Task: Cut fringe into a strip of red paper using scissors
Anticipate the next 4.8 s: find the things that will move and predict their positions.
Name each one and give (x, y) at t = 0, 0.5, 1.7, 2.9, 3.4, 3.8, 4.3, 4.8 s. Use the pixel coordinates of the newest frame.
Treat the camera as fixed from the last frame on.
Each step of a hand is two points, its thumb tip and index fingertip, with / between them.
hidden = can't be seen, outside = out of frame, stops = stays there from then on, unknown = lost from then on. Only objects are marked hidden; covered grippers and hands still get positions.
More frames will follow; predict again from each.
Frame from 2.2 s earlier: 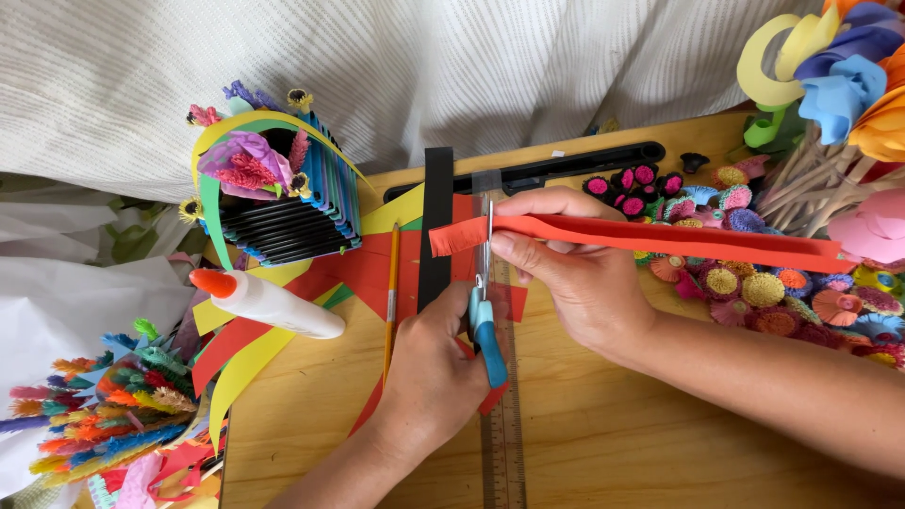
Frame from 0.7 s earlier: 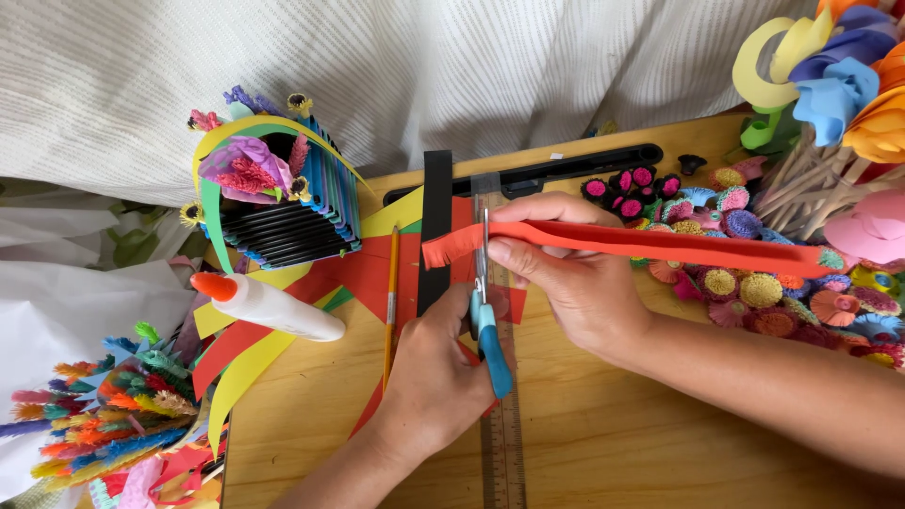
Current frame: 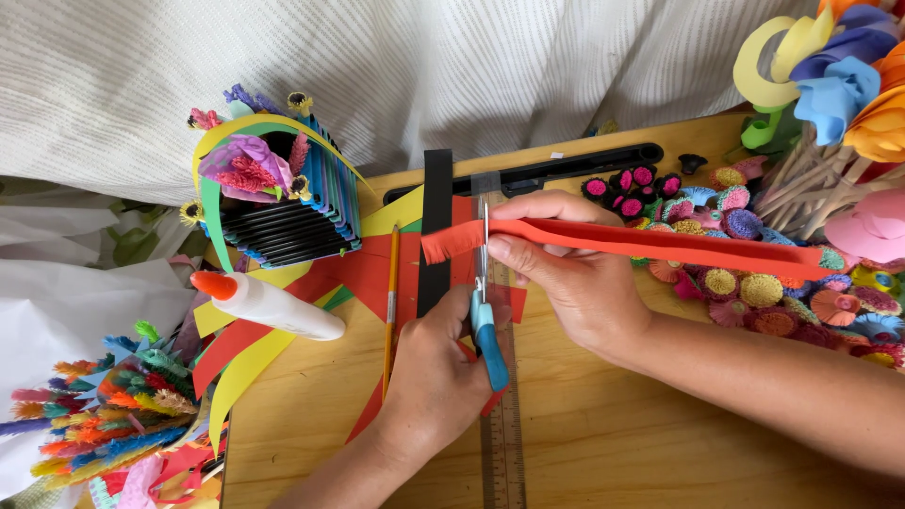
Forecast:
folded red paper strip: (619, 239) (622, 238) (609, 234) (614, 234) (609, 234) (603, 232) stops
left hand: (505, 328)/(505, 316) (497, 332)/(492, 330) (504, 339)/(506, 316) (504, 321)/(495, 328) stops

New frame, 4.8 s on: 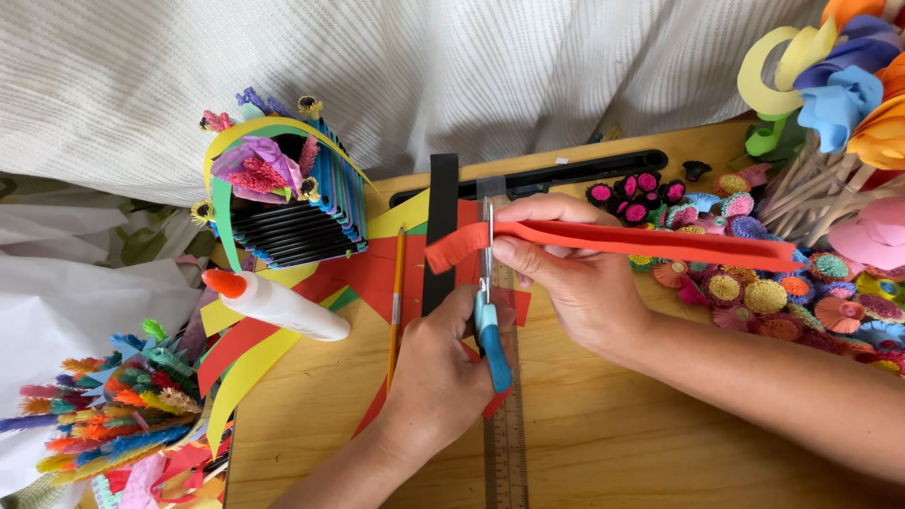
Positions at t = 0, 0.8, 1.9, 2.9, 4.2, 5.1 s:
folded red paper strip: (605, 238) (592, 237) (587, 238) (587, 236) (594, 230) (584, 233)
left hand: (504, 339)/(502, 331) (505, 334)/(510, 311) (508, 341)/(514, 310) (507, 341)/(513, 313) (495, 340)/(474, 345) (503, 340)/(481, 343)

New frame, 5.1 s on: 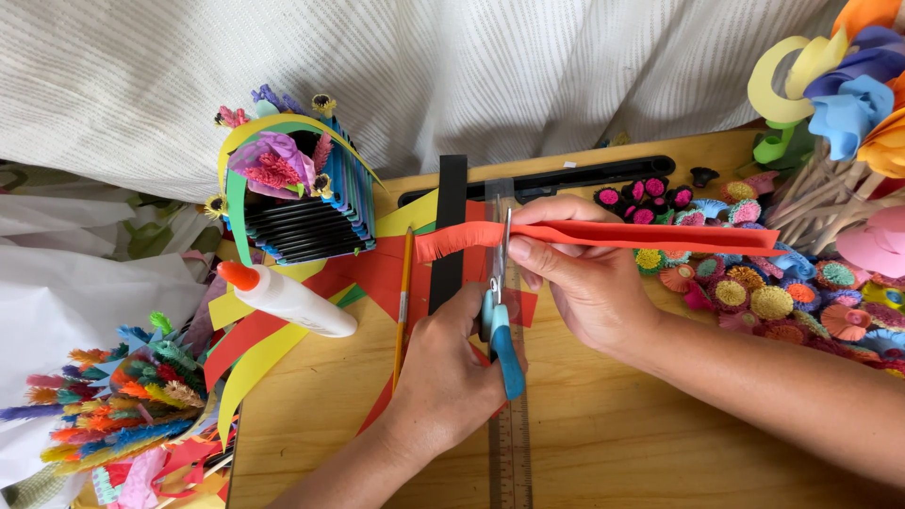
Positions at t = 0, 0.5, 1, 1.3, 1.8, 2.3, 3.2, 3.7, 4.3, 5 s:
left hand: (512, 340)/(490, 343) (510, 335)/(499, 338) (516, 327)/(497, 341) (516, 343)/(518, 318) (518, 350)/(521, 316) (519, 349)/(522, 314) (521, 351)/(520, 325) (518, 349)/(521, 314) (511, 337)/(509, 328) (514, 337)/(508, 330)

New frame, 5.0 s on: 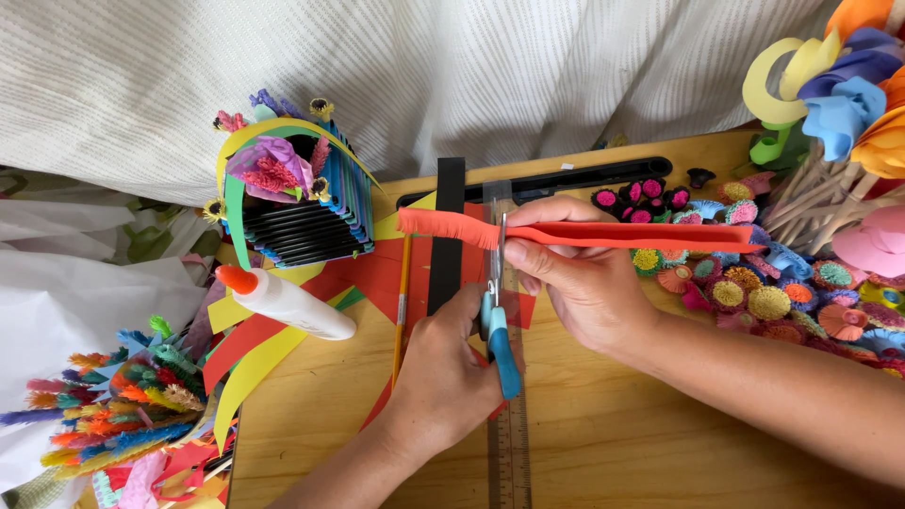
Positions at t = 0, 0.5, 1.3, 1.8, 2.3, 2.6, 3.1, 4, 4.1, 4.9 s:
left hand: (512, 337)/(506, 330) (515, 337)/(515, 316) (513, 348)/(516, 314) (511, 342)/(521, 303) (511, 332)/(501, 332) (510, 335)/(498, 336) (514, 344)/(504, 327) (512, 341)/(506, 330) (514, 341)/(502, 331) (509, 331)/(489, 339)

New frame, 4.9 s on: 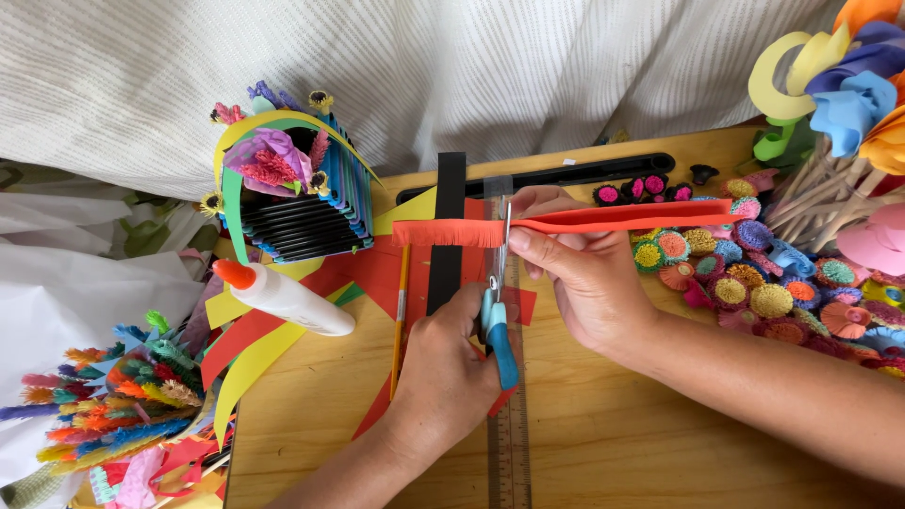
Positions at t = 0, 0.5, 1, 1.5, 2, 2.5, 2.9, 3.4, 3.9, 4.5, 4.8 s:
left hand: (509, 329)/(489, 336) (513, 330)/(497, 334) (511, 334)/(500, 334) (515, 327)/(495, 335) (515, 336)/(517, 311) (514, 340)/(512, 326) (518, 338)/(519, 310) (513, 332)/(511, 319) (512, 328)/(499, 331) stops

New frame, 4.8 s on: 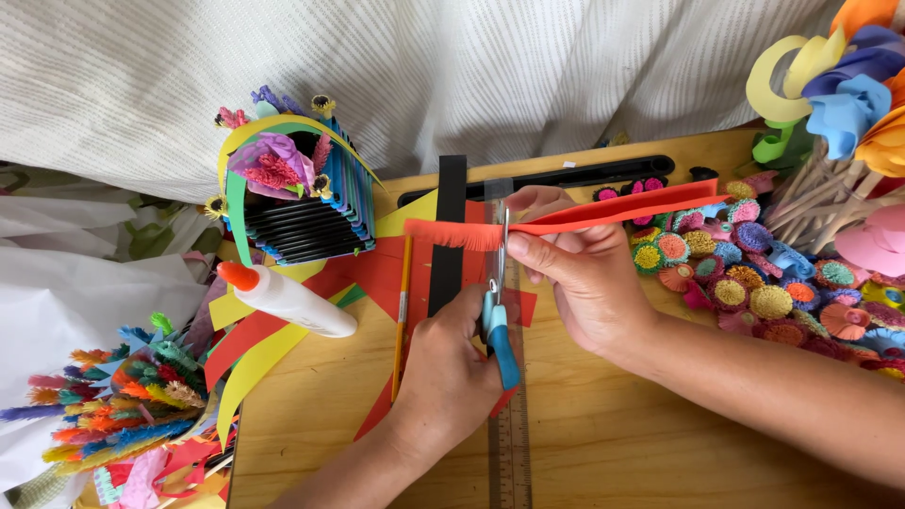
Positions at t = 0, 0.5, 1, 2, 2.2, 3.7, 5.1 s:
left hand: (509, 332)/(493, 337) (507, 333)/(495, 335) (507, 335)/(491, 337) (517, 340)/(517, 311) (513, 330)/(504, 330) (506, 333)/(490, 337) (518, 342)/(515, 314)
right hand: (512, 245)/(527, 250) (511, 245)/(522, 243) (512, 245)/(519, 236) (509, 251)/(513, 236) (510, 246)/(522, 245) (511, 247)/(517, 234) (510, 250)/(508, 240)

